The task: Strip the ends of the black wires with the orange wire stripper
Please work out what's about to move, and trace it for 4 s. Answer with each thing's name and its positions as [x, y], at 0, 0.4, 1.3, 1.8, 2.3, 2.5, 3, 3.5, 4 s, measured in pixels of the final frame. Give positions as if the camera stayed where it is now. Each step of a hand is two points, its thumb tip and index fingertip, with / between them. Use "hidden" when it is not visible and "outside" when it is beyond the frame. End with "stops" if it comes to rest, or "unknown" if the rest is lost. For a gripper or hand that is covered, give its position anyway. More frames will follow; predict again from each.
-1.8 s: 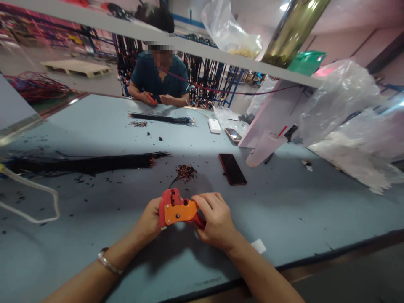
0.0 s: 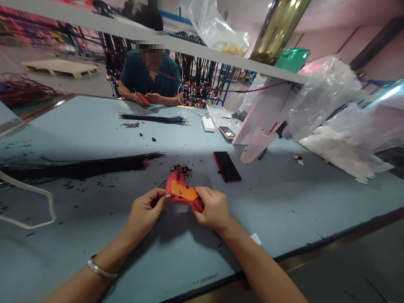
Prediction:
orange and red wire stripper: [186, 194] [203, 194] [189, 202] [184, 199] [217, 180] [214, 182] [194, 202] [193, 206] [192, 207]
single black wire: [161, 190] [152, 182] [150, 183] [151, 186] [156, 190] [158, 194] [161, 193] [162, 195] [163, 196]
left hand: [179, 195]/[178, 199] [166, 186]/[166, 187] [165, 185]/[167, 187] [168, 189]/[171, 188] [169, 188]/[172, 188] [172, 193]/[175, 191] [172, 193]/[176, 192] [174, 195]/[178, 195] [174, 197]/[178, 197]
right hand: [202, 201]/[201, 192] [226, 197]/[219, 186] [212, 201]/[209, 193] [201, 214]/[195, 195] [217, 195]/[214, 183] [217, 200]/[209, 189] [206, 223]/[194, 214] [206, 227]/[193, 218] [203, 227]/[194, 221]

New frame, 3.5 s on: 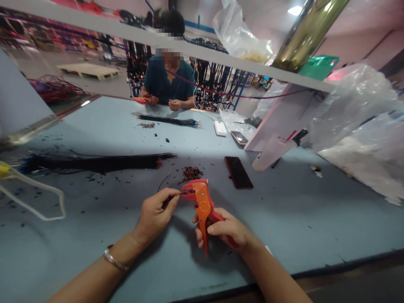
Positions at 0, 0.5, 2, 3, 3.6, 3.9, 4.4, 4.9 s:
orange and red wire stripper: [204, 207] [203, 208] [202, 210] [201, 208] [201, 205] [211, 195] [211, 196] [204, 204]
right hand: [216, 230]/[203, 220] [214, 230]/[204, 222] [211, 231]/[206, 227] [206, 226]/[209, 229] [204, 222]/[209, 227] [214, 211]/[215, 215] [216, 214]/[210, 209] [215, 224]/[204, 223]

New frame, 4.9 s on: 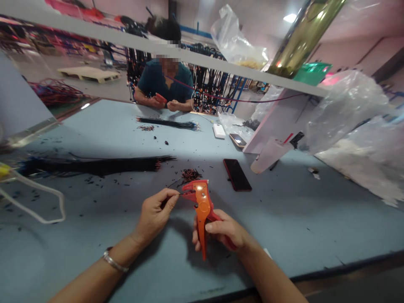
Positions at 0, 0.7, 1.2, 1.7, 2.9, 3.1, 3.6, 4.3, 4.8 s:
orange and red wire stripper: [203, 207] [202, 209] [201, 211] [201, 210] [216, 193] [213, 195] [213, 194] [185, 215] [184, 214]
left hand: [184, 194]/[186, 197] [186, 196]/[188, 199] [185, 195]/[187, 201] [183, 196]/[187, 199] [180, 191]/[182, 194] [181, 191]/[182, 194] [181, 191]/[184, 191] [189, 201]/[187, 197] [192, 205]/[190, 199]
right hand: [214, 227]/[203, 226] [211, 229]/[203, 229] [208, 230]/[207, 232] [204, 229]/[207, 234] [224, 207]/[214, 206] [221, 212]/[210, 209] [220, 218]/[208, 205] [204, 219]/[200, 198] [203, 216]/[199, 197]

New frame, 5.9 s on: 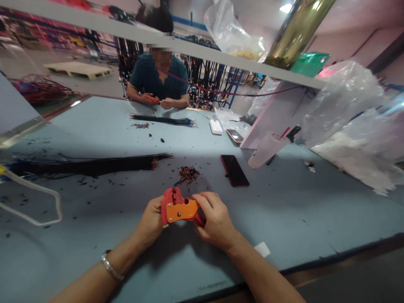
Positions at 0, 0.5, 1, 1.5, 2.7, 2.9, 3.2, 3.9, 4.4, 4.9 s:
orange and red wire stripper: [184, 210] [185, 211] [184, 209] [183, 201] [224, 181] [222, 184] [221, 184] [218, 186] [211, 188] [190, 217]
single black wire: [178, 184] [178, 185] [177, 184] [178, 180] [167, 184] [163, 187] [159, 188] [159, 187] [169, 200] [170, 190]
left hand: [193, 208]/[193, 205] [194, 209]/[196, 207] [196, 207]/[196, 207] [195, 203]/[193, 205] [177, 189]/[182, 188] [178, 192]/[185, 191] [178, 199]/[189, 196] [168, 187]/[174, 181] [176, 198]/[192, 191] [176, 189]/[178, 190]
right hand: [203, 214]/[199, 195] [204, 214]/[200, 199] [205, 212]/[201, 207] [204, 209]/[203, 207] [224, 194]/[221, 186] [219, 196]/[218, 188] [219, 196]/[217, 188] [217, 200]/[215, 192] [214, 204]/[212, 192] [205, 218]/[205, 203]

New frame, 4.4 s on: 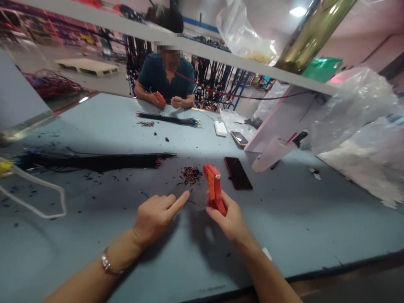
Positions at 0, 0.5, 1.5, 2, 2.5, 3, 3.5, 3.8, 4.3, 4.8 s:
orange and red wire stripper: [214, 189] [192, 217] [193, 217] [193, 217] [193, 217] [193, 217] [193, 217] [193, 217] [193, 217] [211, 194]
single black wire: [172, 199] [172, 188] [188, 197] [193, 200] [194, 203] [192, 200] [186, 206] [185, 206] [171, 189] [169, 187]
left hand: [179, 197]/[195, 191] [179, 188]/[181, 188] [179, 196]/[187, 195] [186, 199]/[197, 189] [192, 204]/[193, 197] [189, 197]/[198, 186] [192, 207]/[202, 204] [190, 203]/[196, 202] [179, 188]/[180, 190] [176, 187]/[178, 186]
right hand: [216, 206]/[214, 193] [206, 219]/[207, 203] [214, 202]/[214, 211] [212, 201]/[210, 209] [214, 200]/[211, 204] [212, 198]/[209, 203] [207, 204]/[204, 210] [210, 203]/[208, 207] [214, 234]/[209, 202] [226, 221]/[212, 201]

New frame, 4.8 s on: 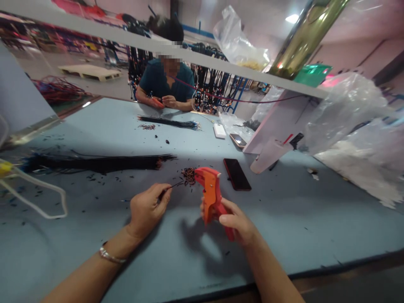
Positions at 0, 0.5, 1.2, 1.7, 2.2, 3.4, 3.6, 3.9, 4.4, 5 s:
orange and red wire stripper: [211, 194] [208, 203] [208, 206] [210, 199] [188, 220] [190, 214] [190, 214] [193, 212] [202, 209] [205, 209]
single black wire: [170, 188] [173, 190] [174, 191] [183, 194] [187, 194] [181, 196] [181, 196] [176, 194] [179, 194] [179, 196]
left hand: [177, 188]/[179, 186] [180, 191]/[181, 190] [181, 193]/[183, 190] [189, 195]/[191, 199] [192, 207]/[193, 201] [195, 215]/[200, 211] [196, 214]/[199, 212] [191, 197]/[192, 198] [187, 193]/[189, 196] [183, 195]/[184, 197]
right hand: [225, 220]/[212, 201] [216, 228]/[203, 200] [216, 234]/[203, 200] [214, 219]/[206, 198] [211, 222]/[201, 201] [211, 217]/[204, 198] [211, 217]/[204, 197] [212, 216]/[206, 197] [215, 226]/[207, 205] [219, 223]/[204, 214]

